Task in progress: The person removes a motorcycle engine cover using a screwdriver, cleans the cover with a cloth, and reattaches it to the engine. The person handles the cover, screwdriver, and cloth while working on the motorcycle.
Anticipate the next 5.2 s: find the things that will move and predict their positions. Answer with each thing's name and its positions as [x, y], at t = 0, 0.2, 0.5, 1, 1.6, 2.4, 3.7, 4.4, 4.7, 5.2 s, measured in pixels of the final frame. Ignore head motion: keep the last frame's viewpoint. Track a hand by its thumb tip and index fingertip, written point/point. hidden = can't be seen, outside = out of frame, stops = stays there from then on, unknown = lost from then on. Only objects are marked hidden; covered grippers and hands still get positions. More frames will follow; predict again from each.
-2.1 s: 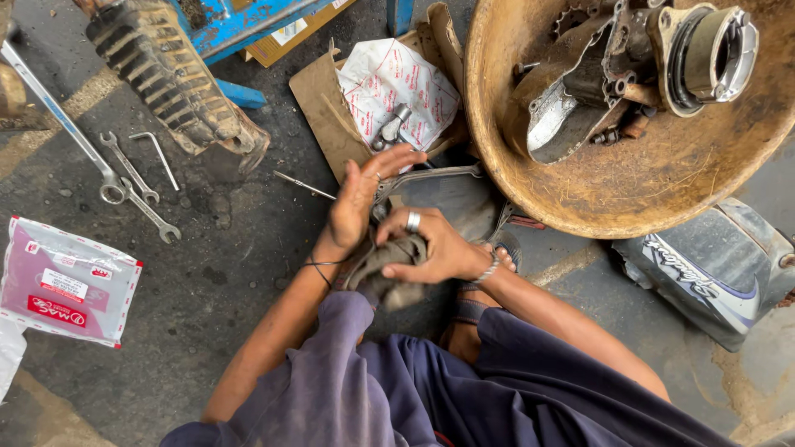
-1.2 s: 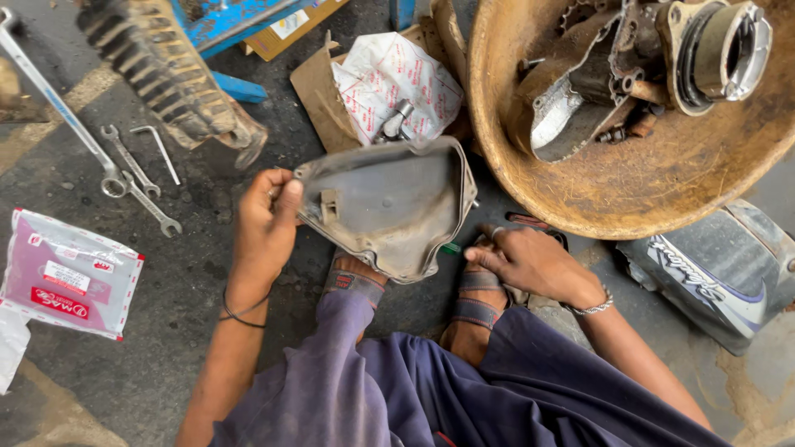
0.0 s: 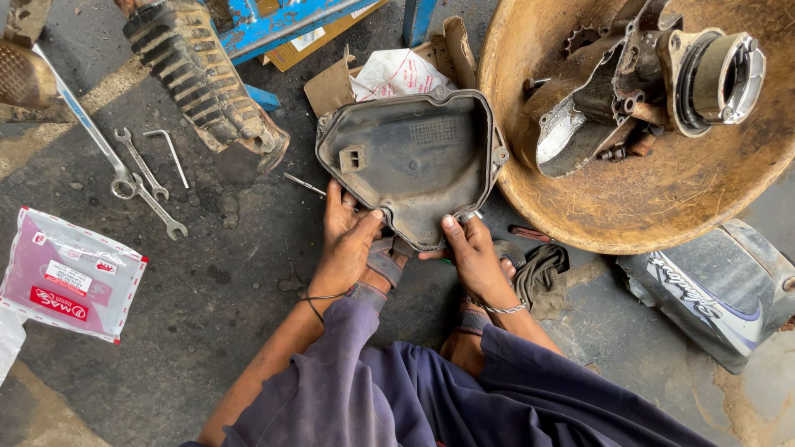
left hand: [380, 210]/[350, 159] [380, 210]/[353, 161] [383, 211]/[351, 156] [387, 212]/[361, 152] [387, 210]/[361, 153] [386, 219]/[360, 159] [385, 211]/[363, 156] [391, 213]/[374, 156] stops
right hand: [447, 215]/[439, 222] [446, 218]/[440, 227] [440, 224]/[433, 222] [445, 223]/[435, 219] [439, 223]/[432, 219] [406, 248]/[429, 210] [400, 248]/[425, 214] stops

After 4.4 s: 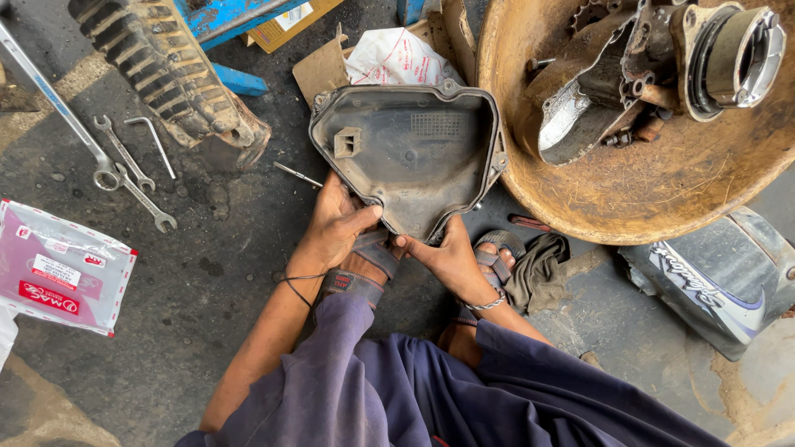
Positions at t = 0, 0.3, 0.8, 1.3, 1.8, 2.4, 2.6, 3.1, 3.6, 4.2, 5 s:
left hand: [385, 203]/[367, 142] [384, 204]/[370, 141] [388, 196]/[372, 142] [381, 188]/[375, 145] [366, 184]/[371, 142] [376, 193]/[363, 141] [375, 193]/[362, 139] [379, 193]/[369, 143] [388, 204]/[371, 151] [388, 204]/[372, 156] [382, 222]/[363, 164]
right hand: [397, 237]/[421, 206] [396, 236]/[420, 206] [397, 236]/[420, 207] [397, 233]/[417, 209] [397, 230]/[413, 212] [397, 234]/[417, 210] [396, 234]/[414, 209] [399, 235]/[419, 208] [407, 227]/[424, 209] [398, 223]/[432, 219] [392, 232]/[442, 204]

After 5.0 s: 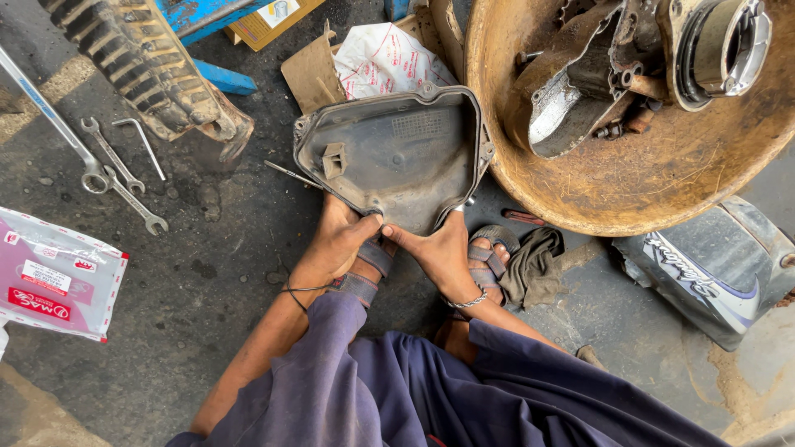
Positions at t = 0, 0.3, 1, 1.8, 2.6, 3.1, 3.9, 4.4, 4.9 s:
grey plastic cover: [397, 160] [398, 157] [479, 97] [475, 104] [472, 108] [476, 108] [481, 106] [482, 107] [475, 107]
left hand: [375, 219]/[355, 162] [380, 223]/[356, 165] [438, 165]/[390, 83] [436, 158]/[425, 107] [431, 171]/[421, 111] [436, 178]/[422, 109] [446, 192]/[440, 128] [451, 198]/[447, 136] [449, 199]/[443, 141]
right hand: [385, 229]/[435, 200] [391, 235]/[450, 212] [456, 189]/[494, 166] [450, 193]/[491, 171] [449, 195]/[487, 178] [496, 183]/[486, 167] [486, 186]/[486, 165] [493, 184]/[487, 176] [535, 180]/[520, 185]

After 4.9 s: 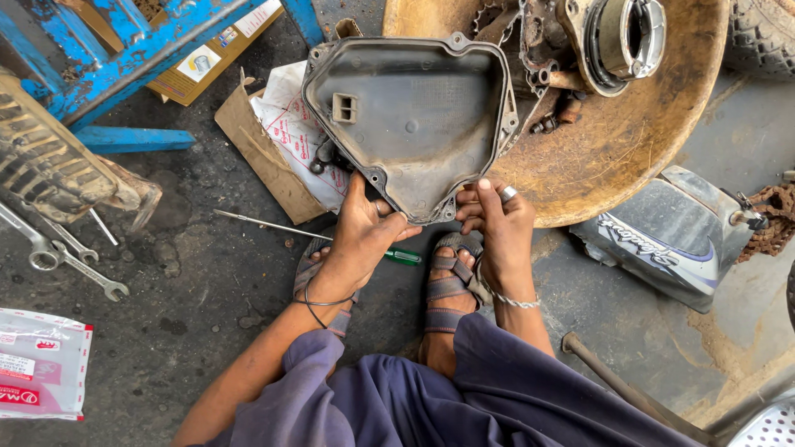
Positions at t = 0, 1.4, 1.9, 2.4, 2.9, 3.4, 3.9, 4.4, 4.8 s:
grey plastic cover: [411, 124] [408, 125] [408, 126] [403, 122] [403, 123] [400, 121] [398, 119] stops
left hand: [402, 215]/[387, 161] [399, 214]/[378, 158] [400, 217]/[378, 161] [393, 212]/[363, 153] [396, 212]/[367, 154] [393, 209]/[364, 152] [381, 206]/[361, 147] [378, 201]/[355, 140] [375, 202]/[350, 137]
right hand: [482, 183]/[470, 189] [451, 201]/[460, 187] [448, 203]/[478, 185] [436, 209]/[438, 197] [438, 207]/[452, 193] [436, 208]/[448, 185] [448, 209]/[439, 186] [450, 208]/[429, 191] [428, 221]/[426, 198]

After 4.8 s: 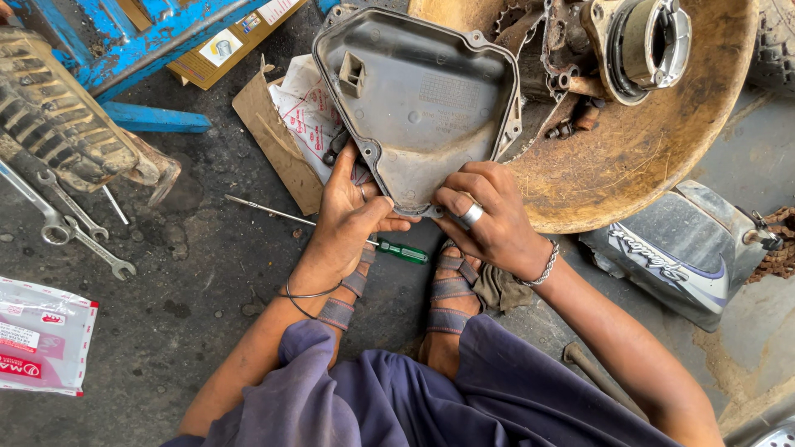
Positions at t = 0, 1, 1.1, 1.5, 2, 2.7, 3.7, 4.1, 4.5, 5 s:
left hand: [387, 198]/[365, 131] [390, 205]/[408, 205] [390, 206]/[410, 204] [389, 203]/[411, 206] [388, 202]/[410, 203] [390, 201]/[397, 155] [402, 206]/[394, 152] [399, 209]/[392, 153] [395, 209]/[391, 155] [396, 215]/[397, 159]
right hand: [438, 219]/[438, 196] [439, 218]/[433, 204] [439, 218]/[434, 204] [441, 219]/[434, 212] [440, 219]/[428, 202] [425, 216]/[423, 199] [434, 220]/[420, 208] [417, 217]/[420, 205] [415, 217]/[419, 204] [420, 218]/[425, 212]

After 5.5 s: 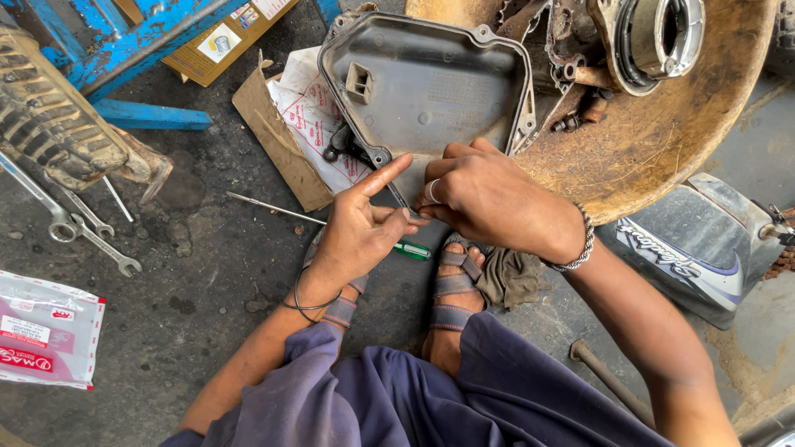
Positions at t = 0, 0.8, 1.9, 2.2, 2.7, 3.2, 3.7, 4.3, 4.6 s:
left hand: [400, 216]/[402, 159] [402, 214]/[399, 150] [405, 203]/[382, 133] [416, 199]/[382, 136] [403, 200]/[384, 131] [395, 212]/[394, 149] [405, 212]/[397, 145] stops
right hand: [431, 220]/[428, 214] [464, 203]/[441, 192] [454, 178]/[432, 172] [459, 182]/[436, 171] [458, 186]/[439, 171] [446, 206]/[437, 201] [424, 208]/[433, 203] [422, 204]/[437, 209] [440, 193]/[441, 191]

